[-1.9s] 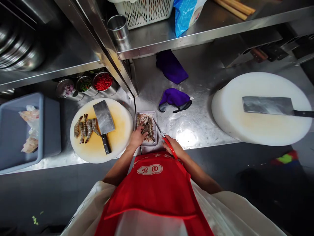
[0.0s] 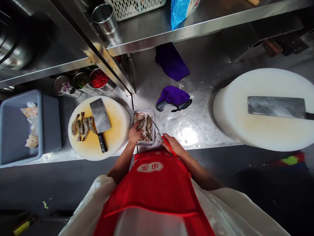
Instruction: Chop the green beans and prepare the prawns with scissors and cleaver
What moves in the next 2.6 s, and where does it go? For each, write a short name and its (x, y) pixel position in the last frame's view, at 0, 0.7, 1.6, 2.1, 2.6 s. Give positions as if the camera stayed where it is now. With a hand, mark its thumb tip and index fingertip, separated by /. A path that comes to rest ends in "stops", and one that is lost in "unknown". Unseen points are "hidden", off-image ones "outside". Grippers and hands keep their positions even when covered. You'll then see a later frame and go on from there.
red-handled scissors: (162, 135) (155, 138) (158, 137) (157, 139) (158, 140)
right hand: (163, 142)/(163, 142) (161, 142)/(157, 138) (160, 146)/(158, 140) (156, 146)/(155, 143) (159, 146)/(159, 145)

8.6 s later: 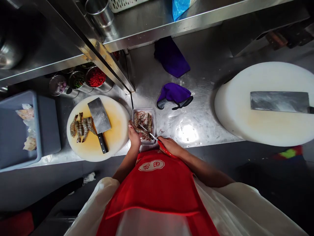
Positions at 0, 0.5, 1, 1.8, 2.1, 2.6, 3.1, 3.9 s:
red-handled scissors: (156, 139) (155, 140) (162, 134) (155, 138) (150, 141) (149, 144) (157, 140) (160, 138)
raw prawn: (137, 129) (138, 129) (133, 129) (100, 130) (88, 130) (89, 127) stops
left hand: (129, 125)/(135, 123) (131, 124)/(137, 124) (129, 124)/(129, 127) unknown
right hand: (159, 147)/(158, 146) (158, 147)/(157, 143) (163, 142)/(163, 141) (155, 145)/(156, 145) (149, 149)/(151, 148) (145, 150)/(148, 150) (155, 148)/(157, 147) (158, 145)/(158, 142)

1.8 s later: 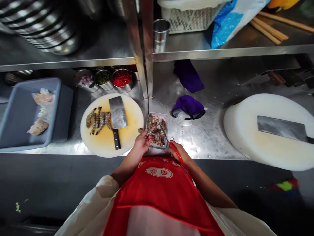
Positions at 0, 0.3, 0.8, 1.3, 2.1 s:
red-handled scissors: (169, 142) (163, 145) (162, 147) (170, 144) (173, 143)
raw prawn: (118, 124) (107, 123) stops
right hand: (169, 149)/(169, 149) (162, 152)/(163, 152) (158, 153)/(160, 153) (169, 151)/(170, 151) (172, 150)/(170, 147)

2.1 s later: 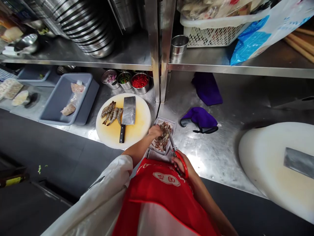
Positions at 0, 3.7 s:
red-handled scissors: (175, 151) (168, 150)
right hand: (172, 157)/(171, 154) (164, 155)/(165, 157)

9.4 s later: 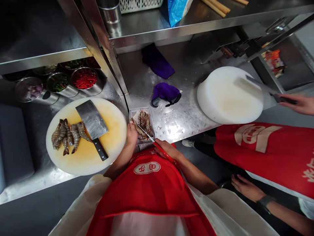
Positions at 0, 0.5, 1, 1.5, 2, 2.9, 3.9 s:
red-handled scissors: (154, 141) (158, 138) (154, 136) (161, 132) (161, 134) (158, 137) (156, 140)
raw prawn: hidden hidden (66, 139) (81, 145) stops
raw prawn: hidden hidden hidden hidden (143, 118) (139, 121) (139, 129)
right hand: (156, 150)/(155, 148) (158, 145)/(157, 145) (155, 143)/(156, 143) (159, 140)/(158, 138) (159, 141)/(158, 137) (159, 146)/(159, 144) (156, 146)/(158, 147)

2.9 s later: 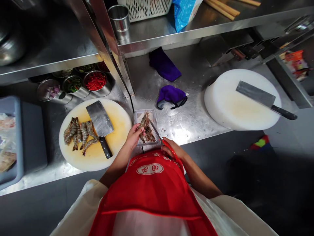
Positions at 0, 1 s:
raw prawn: (143, 123) (143, 130)
left hand: (145, 128)/(141, 128) (149, 132)/(145, 135)

